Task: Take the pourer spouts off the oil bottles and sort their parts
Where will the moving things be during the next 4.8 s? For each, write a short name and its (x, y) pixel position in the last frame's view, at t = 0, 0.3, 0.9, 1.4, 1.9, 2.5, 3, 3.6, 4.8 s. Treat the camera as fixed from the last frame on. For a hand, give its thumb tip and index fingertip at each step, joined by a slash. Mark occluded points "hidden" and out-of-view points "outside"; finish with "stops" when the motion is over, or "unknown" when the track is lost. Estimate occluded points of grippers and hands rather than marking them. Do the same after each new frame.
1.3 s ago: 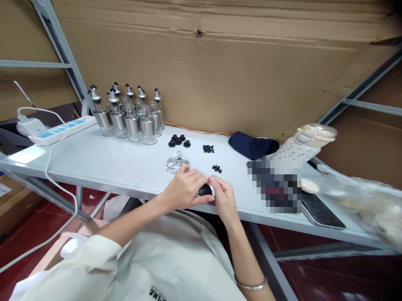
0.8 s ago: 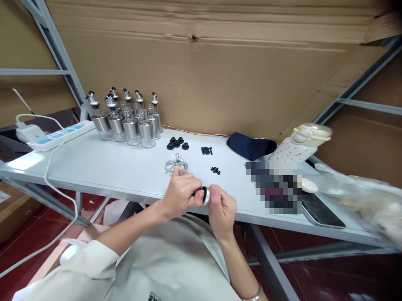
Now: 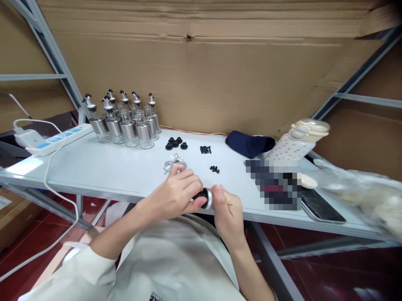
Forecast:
silver spout cover: (209, 199) (201, 198) (204, 185) (219, 174) (198, 184) (192, 178) (189, 173) (190, 171) (189, 169)
black ribbed stopper: (203, 198) (196, 195) (200, 181) (173, 139) (175, 148) stops
left hand: (206, 197)/(197, 198) (195, 190)/(192, 193) (199, 170)/(184, 181) (176, 143)/(176, 142) (175, 148)/(179, 146) (182, 183)/(188, 167) (179, 185)/(188, 163) (179, 184)/(188, 158) (180, 180)/(187, 157)
right hand: (215, 185)/(220, 210) (203, 186)/(210, 211) (205, 189)/(199, 192) (226, 175)/(218, 180) (207, 183)/(202, 181) (196, 180)/(192, 176) (196, 180)/(187, 163) (195, 180)/(192, 169) (191, 178)/(191, 166)

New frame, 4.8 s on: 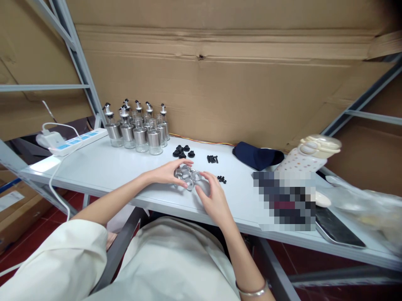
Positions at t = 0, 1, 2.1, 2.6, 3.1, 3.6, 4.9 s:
steel-sleeved glass oil bottle: (128, 134) (126, 135) (157, 133) (143, 132) (139, 131) stops
steel-sleeved oil bottle with spout: (114, 132) (114, 132) (114, 132) (114, 132) (114, 132) hidden (141, 132)
silver spout cover: (124, 113) (124, 114) (153, 109) (143, 110) (140, 109) stops
black spout flip cap: (122, 107) (122, 107) (152, 101) (142, 103) stops
left hand: (187, 187)/(194, 164) (129, 118)/(119, 110) (158, 120)/(157, 115) (150, 124)/(150, 118) (126, 116)/(123, 110) unknown
right hand: (198, 186)/(198, 174) (207, 181)/(213, 171) (209, 180)/(212, 173) (209, 180)/(211, 173) stops

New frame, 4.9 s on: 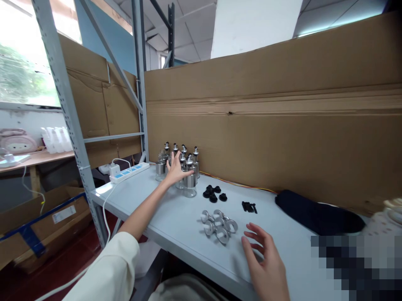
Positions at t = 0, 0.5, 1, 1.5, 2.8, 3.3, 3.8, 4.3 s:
steel-sleeved glass oil bottle: (190, 181) (190, 181) (190, 181) (191, 178) (194, 186) (202, 217) (222, 244) (255, 256)
silver spout cover: (189, 161) (189, 161) (189, 161) (191, 160) (193, 166) (203, 194) (228, 216) (262, 217)
black spout flip cap: (188, 156) (188, 156) (188, 156) (191, 155) hidden hidden hidden (273, 209)
left hand: (193, 172)/(181, 152) (191, 168)/(179, 151) (192, 171)/(180, 150) (193, 185)/(195, 168) (191, 167)/(193, 165) (189, 189)/(188, 183) (221, 215)/(223, 208) (254, 226)/(259, 215)
right hand: (244, 235)/(249, 228) (244, 236)/(248, 228) (245, 236)/(249, 228) (245, 236)/(249, 228) (245, 237)/(249, 228) (247, 236)/(249, 227) (250, 235)/(250, 227) (256, 224)/(243, 205)

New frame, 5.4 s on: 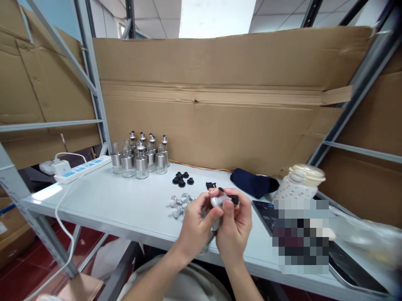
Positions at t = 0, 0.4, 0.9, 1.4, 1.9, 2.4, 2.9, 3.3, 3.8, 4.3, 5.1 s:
steel-sleeved glass oil bottle: (210, 230) (209, 230) (209, 232) (208, 227) (205, 221) (153, 168) (153, 169) (161, 162) stops
steel-sleeved oil bottle with spout: (141, 165) (141, 165) (141, 165) (141, 165) (141, 165) (141, 165) (141, 165) (140, 164) (134, 162) (152, 170) (152, 166)
silver spout cover: (219, 201) (214, 194) (217, 194) (236, 199) (254, 208) (232, 215) (232, 216) (232, 220) (232, 219) (230, 219) (229, 218)
black ribbed stopper: hidden (212, 201) (215, 200) (228, 201) (249, 214) (225, 220) (226, 221) (227, 225) (228, 225) (225, 225) (224, 224)
black spout flip cap: (234, 200) (222, 182) hidden hidden hidden hidden hidden hidden hidden hidden hidden
left hand: (219, 206)/(219, 194) (217, 201)/(215, 191) (219, 203)/(217, 194) (220, 206)/(220, 197) (208, 195)/(209, 184) (156, 148)/(154, 146) (154, 152)/(150, 151) (143, 145)/(139, 141) (136, 138)/(134, 132) (159, 149)/(159, 144) (153, 151)/(149, 142)
right hand: (224, 198)/(220, 192) (218, 181)/(213, 181) (227, 183)/(221, 182) (249, 194)/(243, 193) (266, 208)/(256, 208) (239, 208)/(235, 209) (242, 209)/(235, 210) (241, 210)/(235, 210) (240, 209)/(234, 209) stops

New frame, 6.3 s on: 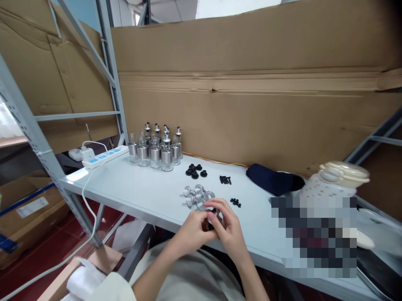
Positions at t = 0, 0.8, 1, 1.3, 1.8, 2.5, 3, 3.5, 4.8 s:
silver spout cover: (212, 218) (210, 224) (212, 225) (217, 217) (216, 218) (218, 209) (222, 214) (222, 213) (218, 211)
black ribbed stopper: (208, 224) hidden hidden hidden hidden hidden (221, 223) hidden hidden
black spout flip cap: (214, 211) (214, 210) (219, 212) (234, 186) (234, 181) stops
small black nozzle tip: hidden hidden (214, 211) (218, 203) (216, 203) (223, 202) (227, 204) (227, 205) (243, 205)
left hand: (218, 230)/(216, 224) (220, 236)/(217, 233) (223, 235)/(216, 233) (228, 230)/(224, 225) (227, 228)/(221, 222) (220, 209)/(223, 212) (230, 228)/(227, 218) (227, 222)/(229, 217) (225, 221)/(219, 208)
right hand: (210, 212)/(205, 207) (214, 210)/(209, 210) (228, 203)/(218, 213) (237, 183)/(236, 186) (235, 182)/(236, 183) (227, 198)/(212, 199) (229, 200)/(218, 205) (231, 199)/(220, 205) (250, 206)/(244, 202)

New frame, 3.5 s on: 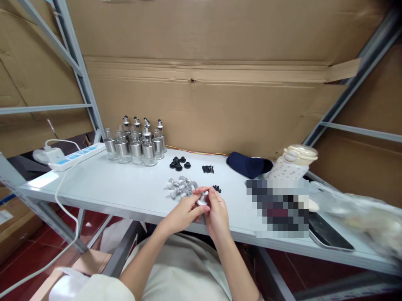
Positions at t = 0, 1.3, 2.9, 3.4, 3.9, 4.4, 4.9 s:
small black nozzle tip: (207, 192) (223, 191) stops
left hand: (208, 208)/(210, 203) (206, 207)/(201, 195) unknown
right hand: (210, 186)/(201, 193) (228, 190)/(224, 187) (208, 189)/(213, 208) (208, 190)/(214, 207) (208, 190)/(214, 208) (209, 188)/(214, 208) (205, 181)/(211, 203)

